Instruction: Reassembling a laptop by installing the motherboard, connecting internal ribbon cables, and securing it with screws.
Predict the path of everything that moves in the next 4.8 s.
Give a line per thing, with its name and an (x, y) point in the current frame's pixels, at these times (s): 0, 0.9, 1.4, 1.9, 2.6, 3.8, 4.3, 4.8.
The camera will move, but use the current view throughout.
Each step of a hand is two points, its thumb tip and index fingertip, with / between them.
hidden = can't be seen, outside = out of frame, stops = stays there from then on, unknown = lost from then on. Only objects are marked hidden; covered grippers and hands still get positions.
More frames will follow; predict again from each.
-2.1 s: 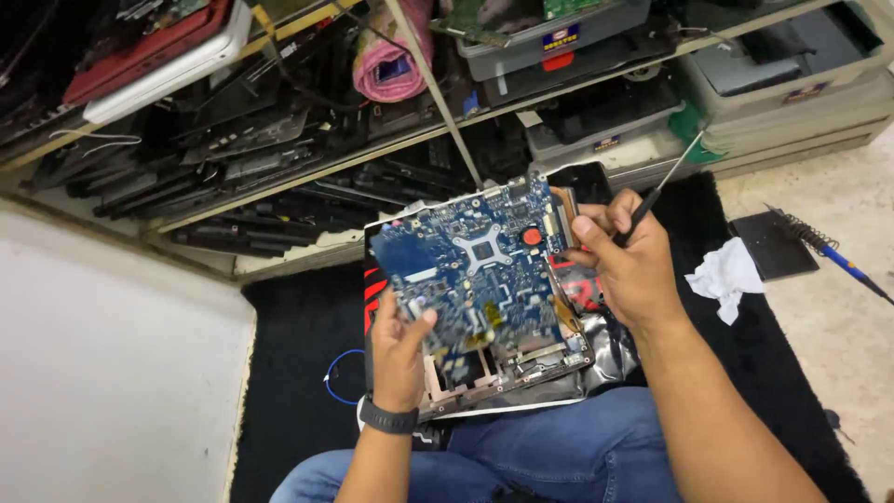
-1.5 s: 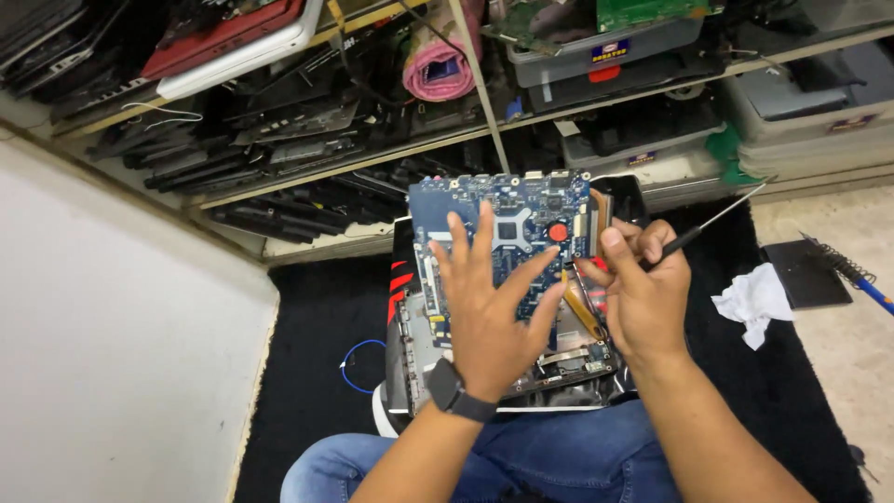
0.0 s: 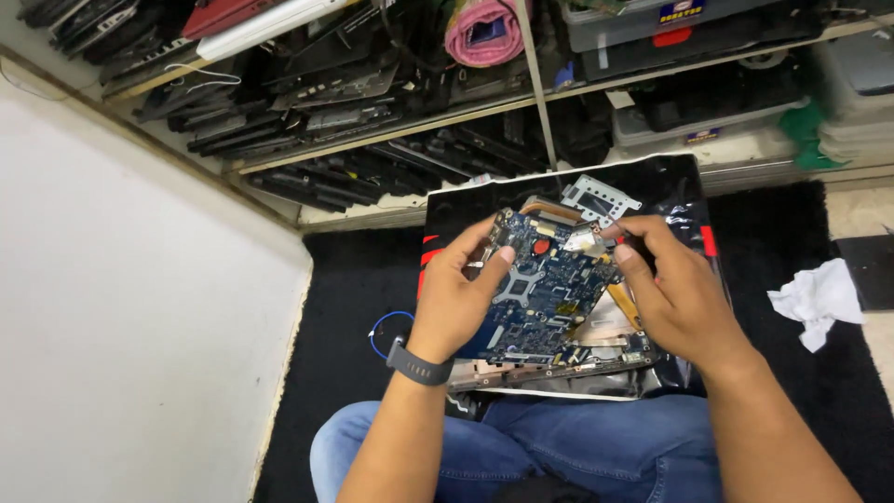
blue laptop motherboard with cooling fan: (538, 286) (544, 285) (540, 285) (542, 281) (525, 277) (512, 238) (509, 240) (496, 244)
left hand: (509, 252)/(508, 217) (499, 281)/(503, 231) (494, 296)/(496, 236) (505, 291)/(502, 231) (487, 289)/(480, 233) (497, 324)/(500, 308) (499, 322)/(490, 283) (488, 322)/(491, 313)
right hand: (624, 251)/(609, 233) (608, 253)/(602, 241) (606, 255)/(601, 244) (572, 277)/(597, 234) (580, 267)/(589, 242) (569, 288)/(557, 253) (564, 304)/(553, 284) (543, 337)/(540, 303)

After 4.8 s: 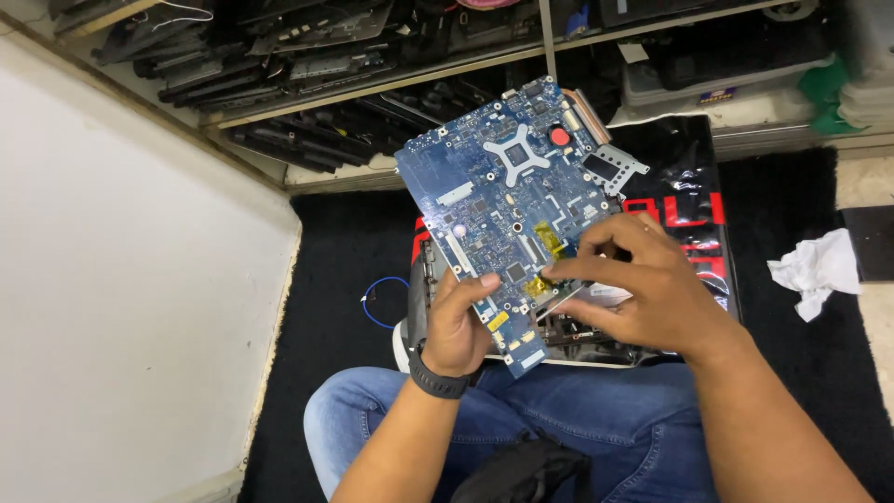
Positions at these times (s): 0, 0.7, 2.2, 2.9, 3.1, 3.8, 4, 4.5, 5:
blue laptop motherboard with cooling fan: (500, 210) (540, 214) (564, 192) (563, 203) (567, 204) (496, 200) (484, 204) (490, 214) (465, 232)
black-handled screwdriver: (576, 288) hidden (642, 218) (602, 222) (608, 224) (589, 257) (579, 251) (636, 177) (597, 200)
left hand: (489, 292)/(492, 284) (490, 262)/(506, 206) (507, 260)/(509, 241) (508, 259)/(507, 230) (517, 264)/(518, 240) (412, 246)/(453, 220) (415, 245)/(453, 224) (421, 259)/(435, 235) (372, 243)/(381, 210)
right hand: (551, 311)/(550, 275) (587, 249)/(603, 227) (603, 214)/(612, 195) (588, 223)/(586, 210) (592, 223)/(593, 214) (567, 261)/(564, 238) (566, 258)/(565, 238) (646, 205)/(644, 176) (596, 210)/(590, 186)

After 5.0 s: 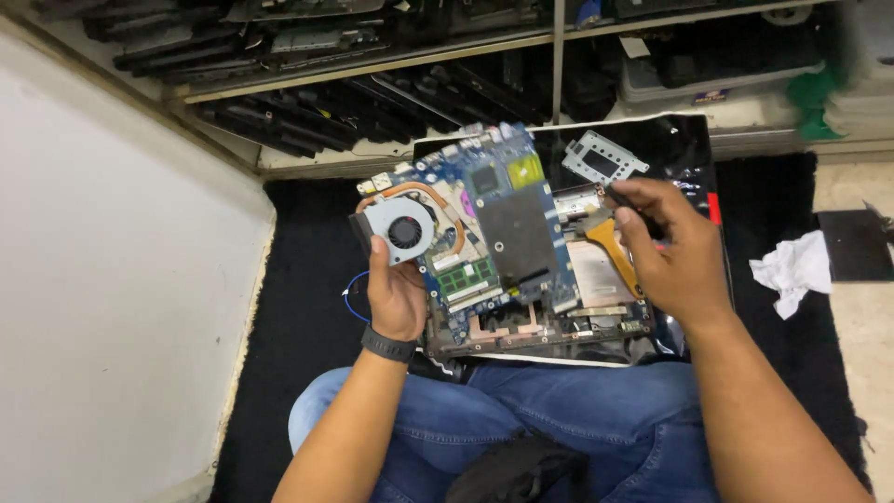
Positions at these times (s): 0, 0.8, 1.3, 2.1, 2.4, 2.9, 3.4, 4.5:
blue laptop motherboard with cooling fan: (475, 231) (475, 242) (475, 239) (468, 239) (468, 240) (467, 241) (465, 241) (476, 249)
black-handled screwdriver: (624, 203) (548, 159) (497, 236) (489, 244) (469, 253) (456, 286) (459, 298) (591, 151)
left hand: (376, 242)/(383, 205) (394, 247)/(421, 226) (412, 263)/(411, 300) (408, 267)/(414, 299) (406, 268)/(413, 300) (406, 268)/(416, 299) (405, 268)/(413, 295) (399, 251)/(416, 259)
right hand: (623, 213)/(617, 187) (553, 156)/(557, 151) (501, 254)/(506, 231) (479, 253)/(487, 263) (471, 260)/(451, 249) (426, 299)/(477, 297) (428, 300)/(475, 294) (582, 162)/(585, 141)

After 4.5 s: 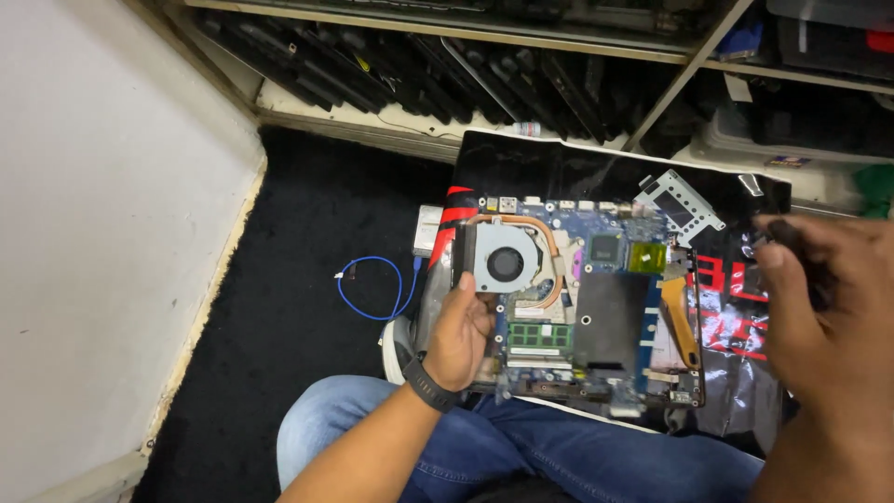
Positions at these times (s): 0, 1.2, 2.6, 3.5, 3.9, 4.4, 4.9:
blue laptop motherboard with cooling fan: (570, 300) (580, 322) (541, 337) (563, 340) (533, 334) (538, 335) (526, 306)
black-handled screwdriver: (785, 238) (631, 284) (674, 299) (641, 296) (651, 283) (652, 301) (636, 305)
left hand: (468, 278)/(489, 293) (495, 290)/(495, 344) (483, 290)/(495, 306) (508, 300)/(480, 333) (479, 284)/(468, 318) (489, 283)/(477, 320) (449, 249)/(482, 228)
right hand: (769, 248)/(775, 221) (638, 303)/(648, 290) (659, 310)/(662, 285) (643, 306)/(626, 283) (651, 299)/(648, 260) (640, 310)/(647, 268) (630, 310)/(628, 290)

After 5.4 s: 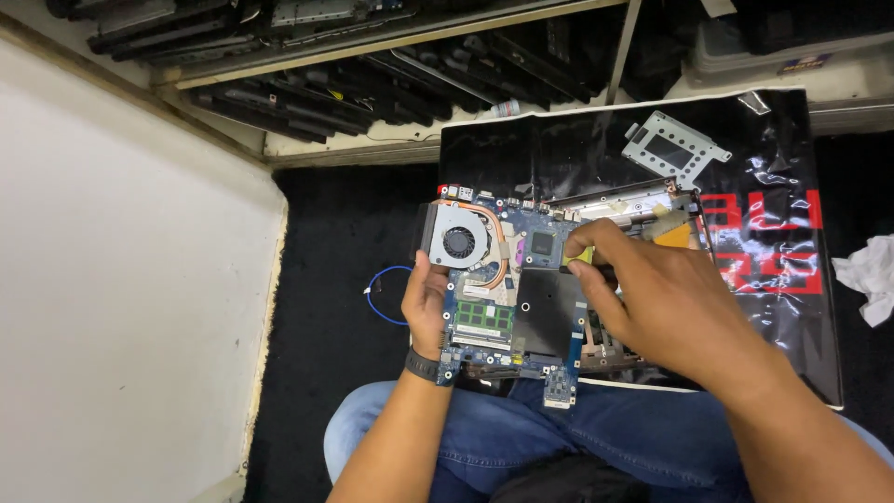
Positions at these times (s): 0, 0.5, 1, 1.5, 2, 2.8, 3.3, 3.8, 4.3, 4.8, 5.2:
blue laptop motherboard with cooling fan: (511, 291) (510, 293) (506, 292) (505, 292) (505, 293) (509, 296) (514, 302) (513, 306) (513, 306) (512, 315) (513, 314)
black-handled screwdriver: (594, 271) (584, 278) (572, 279) (577, 284) (583, 275) (586, 255) (579, 259) (576, 263) (585, 266) stops
left hand: (421, 257)/(447, 228) (435, 263)/(462, 239) (431, 265)/(458, 264) (432, 258)/(460, 235) (436, 259)/(461, 239) (435, 279)/(449, 291) (448, 271)/(466, 292) (454, 275)/(443, 306) (457, 272)/(444, 309) stops
right hand: (583, 273)/(581, 255) (562, 285)/(575, 253) (587, 298)/(566, 251) (589, 296)/(577, 290) (566, 280)/(597, 283) (585, 263)/(579, 246) (573, 265)/(571, 249) (567, 273)/(580, 255) (590, 274)/(582, 258) (575, 298)/(581, 257) (578, 281)/(583, 259)

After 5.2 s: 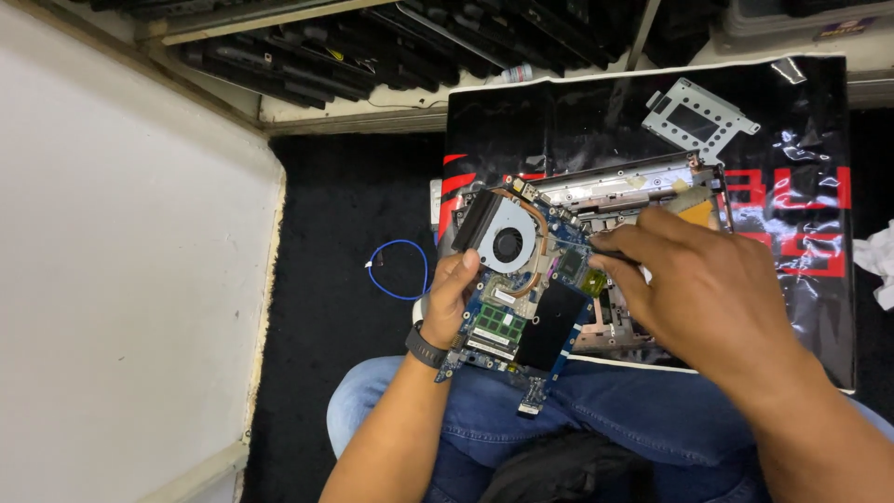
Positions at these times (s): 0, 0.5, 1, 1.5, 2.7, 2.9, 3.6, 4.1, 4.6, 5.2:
black-handled screwdriver: (603, 251) (611, 253) (580, 274) (580, 275) (582, 266) (579, 266) (629, 240) (630, 239) (615, 227) (605, 234)
left hand: (473, 255)/(454, 288) (466, 242)/(499, 255) (461, 239)/(451, 283) (463, 243)/(469, 279) (463, 241)/(450, 281) (463, 241)/(455, 283) (441, 240)/(480, 221) (437, 239)/(480, 223) (457, 241)/(469, 198) (462, 238)/(498, 242)
right hand: (598, 263)/(604, 239) (607, 265)/(609, 245) (574, 282)/(574, 263) (574, 280)/(570, 263) (569, 292)/(581, 235) (586, 285)/(577, 245) (626, 245)/(623, 223) (621, 246)/(619, 230) (613, 241)/(605, 210) (613, 239)/(642, 188)

